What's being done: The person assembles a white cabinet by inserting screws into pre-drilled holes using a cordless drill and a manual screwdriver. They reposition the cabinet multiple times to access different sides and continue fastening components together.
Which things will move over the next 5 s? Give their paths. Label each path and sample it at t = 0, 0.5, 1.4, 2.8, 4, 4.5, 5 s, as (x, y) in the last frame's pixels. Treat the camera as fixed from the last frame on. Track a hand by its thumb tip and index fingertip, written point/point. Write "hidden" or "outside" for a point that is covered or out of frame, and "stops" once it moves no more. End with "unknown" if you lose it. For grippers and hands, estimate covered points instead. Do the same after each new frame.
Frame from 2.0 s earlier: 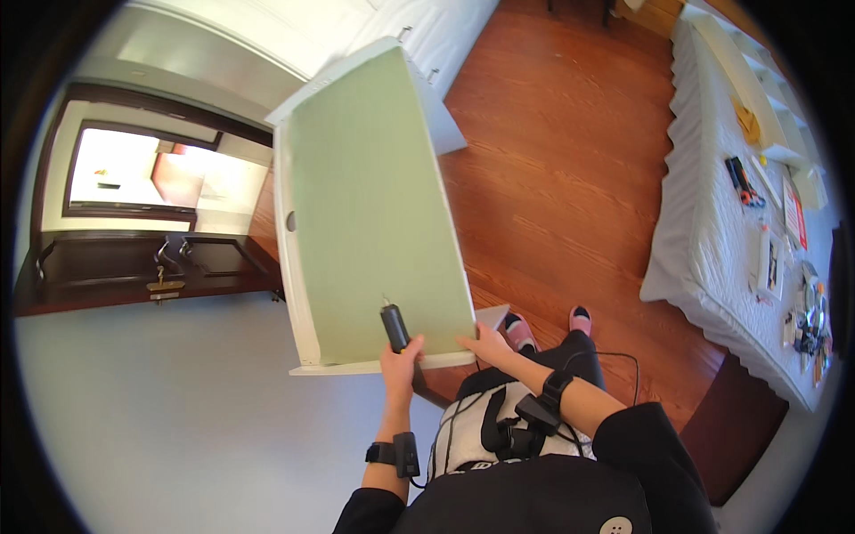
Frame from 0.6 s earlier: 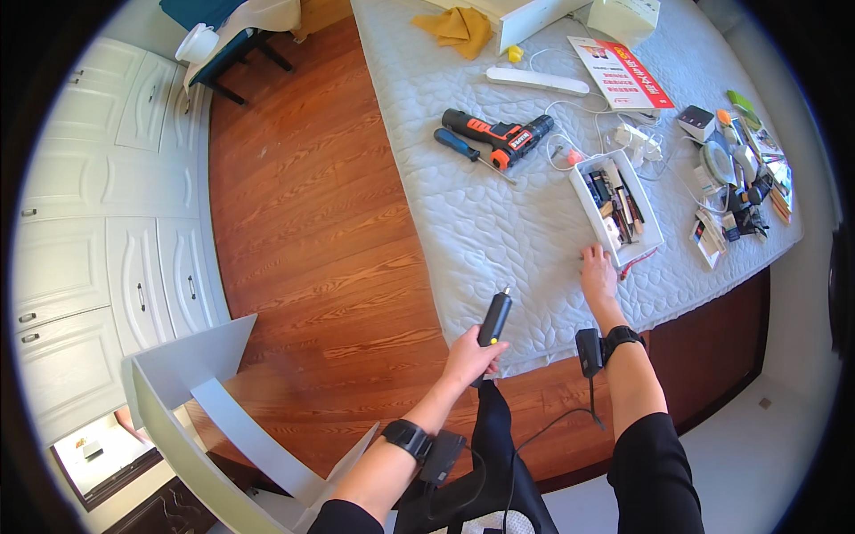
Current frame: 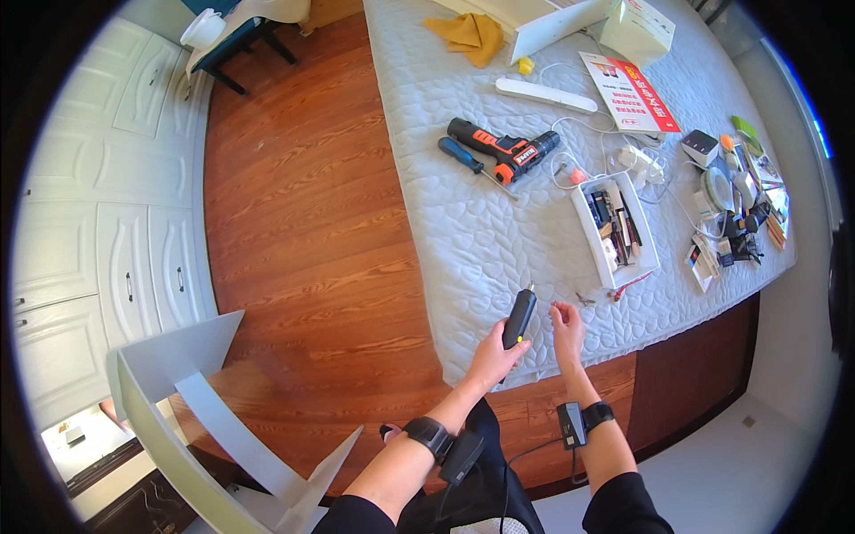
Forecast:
white cabinet with green top: (194, 430) (194, 430) (194, 430) (194, 430) (203, 446) (208, 447) (235, 432)
left hand: (529, 343)/(513, 322) (507, 352)/(489, 323) (299, 510)/(307, 503) (168, 459)/(175, 453) (279, 463)/(275, 460) (283, 462)/(276, 460) (263, 438)/(261, 440)
right hand: (552, 308)/(556, 306) (553, 320)/(551, 317) (413, 338)/(418, 336) (138, 349)/(145, 348) (131, 344)/(134, 338) (134, 341)/(136, 336) (148, 324)/(148, 314)

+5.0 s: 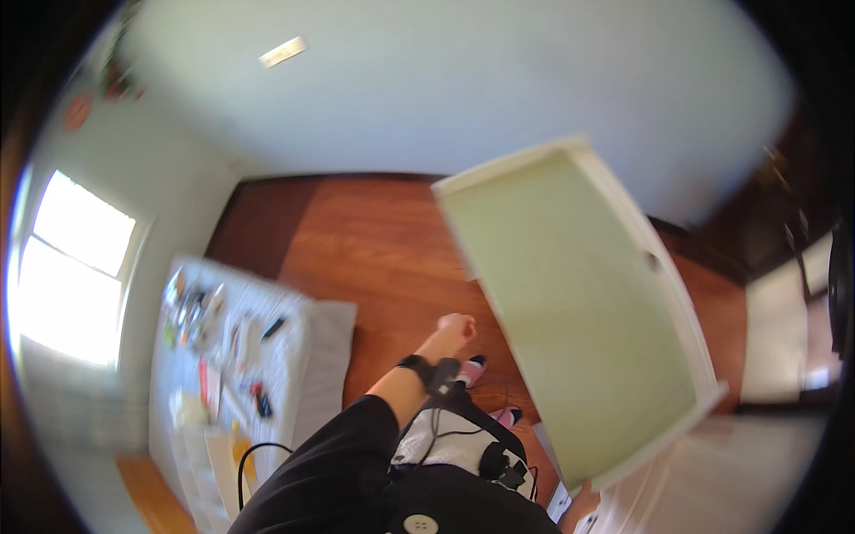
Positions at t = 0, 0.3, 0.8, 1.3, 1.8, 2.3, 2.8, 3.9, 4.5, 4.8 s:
white cabinet with green top: (577, 314) (598, 294) (604, 269) (591, 290) (527, 279) (438, 287) (440, 276) (408, 284) stops
blue-handled screwdriver: (272, 406) (272, 406) (272, 406) (272, 406) (272, 406) (272, 406) (272, 406) (287, 379) (300, 381) (302, 383)
left hand: (464, 316)/(471, 314) (392, 337)/(396, 339) (300, 415)/(304, 413) (299, 453)/(302, 452) (270, 423)/(277, 423) (291, 405)/(295, 406) (296, 407)/(299, 409) (301, 397)/(312, 392) (313, 398)/(325, 392) (313, 400)/(325, 394)
right hand: (589, 480)/(589, 488) (612, 478)/(616, 483) (593, 480)/(601, 474) (571, 484)/(574, 483) (485, 435)/(489, 441) (374, 333)/(377, 338) (381, 324)/(392, 310) (341, 344)/(341, 332) stops

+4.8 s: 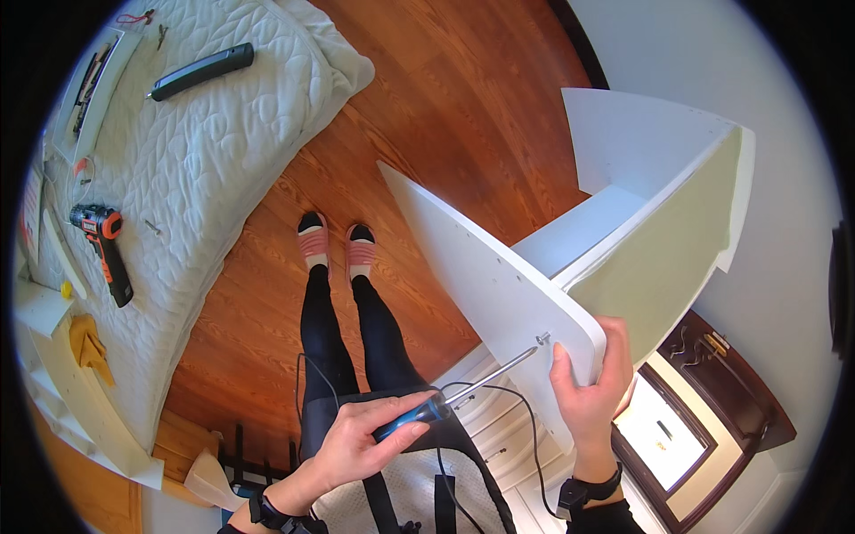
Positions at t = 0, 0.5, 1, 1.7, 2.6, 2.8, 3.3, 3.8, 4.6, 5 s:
white cabinet with green top: (617, 243) (618, 247) (618, 245) (630, 237) (642, 223) (648, 221) (639, 227) (625, 215) stops
blue-handled screwdriver: (427, 410) (427, 406) (440, 396) (436, 407) (483, 380) (477, 399) (485, 376) (480, 376) (477, 369) (488, 371)
left hand: (428, 428)/(430, 394) (415, 402)/(443, 406) (440, 424)/(442, 360) (413, 388)/(449, 422) (465, 407)/(471, 387) (468, 427)/(482, 419) (451, 383)/(477, 395) (464, 417)/(472, 366) (436, 359)/(478, 383) (468, 405)/(477, 373)
right hand: (559, 348)/(578, 332) (562, 350)/(580, 325) (566, 352)/(580, 326) (578, 282)/(615, 251) (596, 304)/(628, 265) (592, 300)/(625, 264) (595, 301)/(625, 264) stops

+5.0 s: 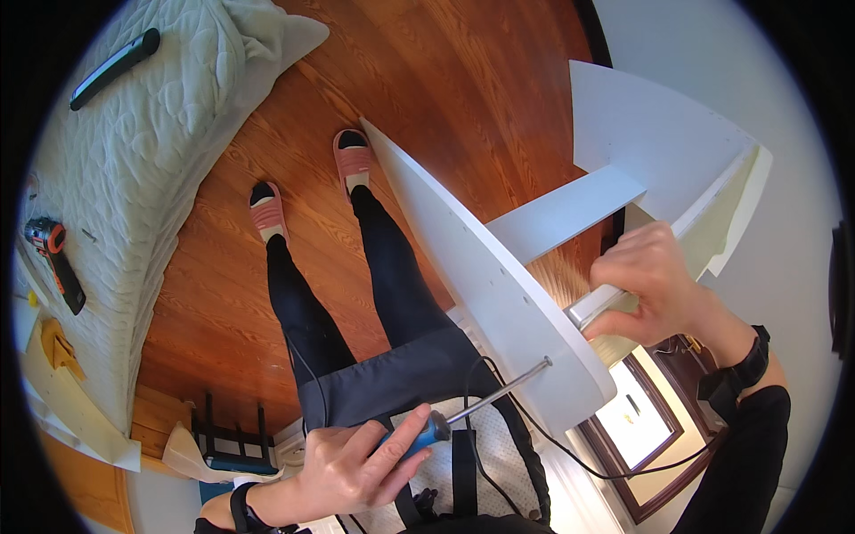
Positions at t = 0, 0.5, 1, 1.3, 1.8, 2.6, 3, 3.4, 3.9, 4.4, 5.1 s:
white cabinet with green top: (625, 247) (651, 256) (665, 243) (664, 247) (635, 242) (668, 251) (652, 251) (638, 236) (634, 225) stops
blue-handled screwdriver: (427, 430) (414, 433) (401, 459) (409, 425) (442, 442) (378, 448) (420, 445) (442, 446) (451, 437) (454, 436) (458, 431)
left hand: (406, 456)/(422, 411) (419, 456)/(425, 411) (384, 444)/(425, 453) (399, 448)/(410, 389) (431, 450)/(452, 439) (358, 423)/(401, 445) (422, 466)/(415, 416) (420, 423)/(465, 442) (448, 453)/(469, 416) (451, 478)/(458, 401) (449, 457)/(462, 395)
right hand: (576, 347)/(617, 296) (571, 344)/(619, 301) (555, 289)/(602, 297) (569, 271)/(596, 287) (611, 247)/(612, 267) (583, 256)/(610, 283) (596, 243)/(615, 286) (627, 246)/(631, 276) (641, 240)/(641, 277) (637, 243)/(640, 280) (645, 226)/(640, 270)

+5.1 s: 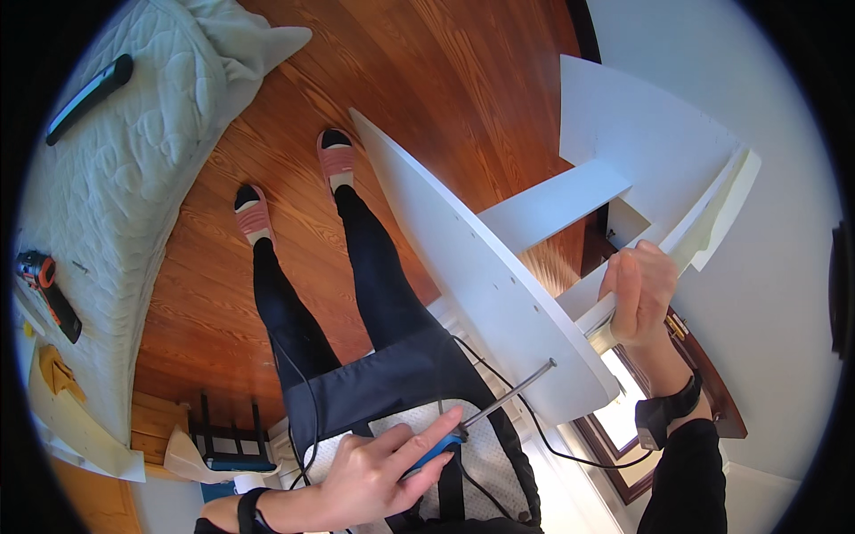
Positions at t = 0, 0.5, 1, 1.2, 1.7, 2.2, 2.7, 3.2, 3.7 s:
white cabinet with green top: (615, 254) (614, 249) (620, 250) (616, 243) (614, 242) (616, 236) (632, 261) (585, 279) (553, 273)
blue-handled screwdriver: (446, 439) (442, 441) (444, 444) (448, 453) (446, 446) (442, 455) (452, 436) (359, 425) (462, 432)
left hand: (439, 462)/(449, 408) (442, 443)/(464, 448) (446, 451)/(469, 429) (440, 449)/(479, 460) (454, 477)/(449, 422) (450, 461)/(467, 461) (458, 452)/(448, 402) (378, 439)/(369, 429) (466, 443)/(460, 424)
right hand: (624, 254)/(617, 293) (624, 254)/(618, 294) (617, 256)/(614, 293) (614, 261)/(613, 293) (613, 262)/(611, 291) (611, 264)/(612, 294) (615, 252)/(613, 276) (592, 397)/(595, 382) (560, 394)/(551, 372)

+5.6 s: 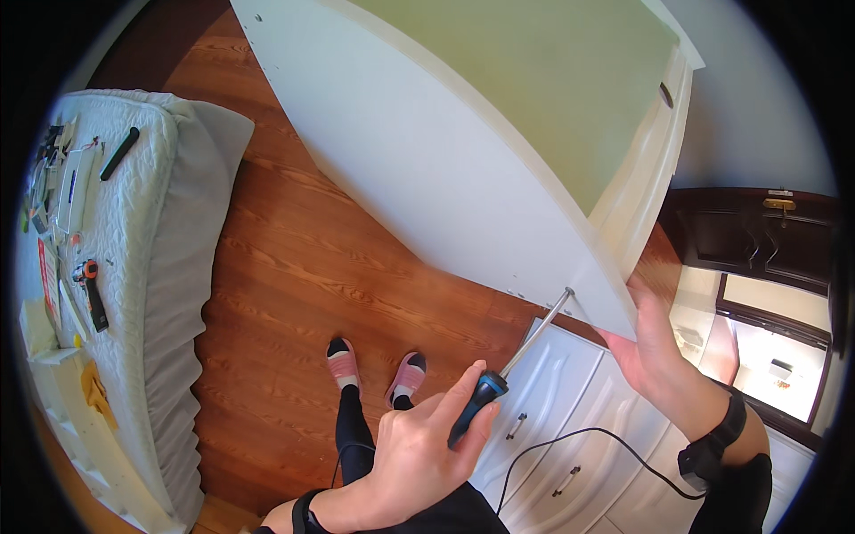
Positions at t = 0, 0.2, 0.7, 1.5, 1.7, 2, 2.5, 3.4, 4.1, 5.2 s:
white cabinet with green top: (494, 133) (489, 124) (486, 122) (490, 138) (492, 148) (491, 151) (476, 99) (519, 49) (576, 27) (506, 32)
blue-handled screwdriver: (485, 391) (469, 392) (484, 390) (485, 392) (482, 400) (486, 400) (493, 370) (169, 425) (458, 239) (283, 242)
left hand: (489, 413)/(476, 366) (459, 372)/(507, 375) (489, 408)/(486, 359) (491, 393)/(507, 397) (467, 366)/(530, 398) (487, 390)/(514, 426) (499, 389)/(470, 357) (179, 429)/(186, 446) (506, 231)/(468, 274) (307, 263)/(292, 296)
right hand: (609, 271)/(594, 265) (608, 270)/(593, 265) (609, 275)/(594, 265) (619, 274)/(600, 270) (618, 278)/(603, 270) (619, 273)/(596, 270) (614, 269)/(596, 261) (552, 290)/(584, 289) (570, 315)/(567, 305) (641, 179)/(610, 182)

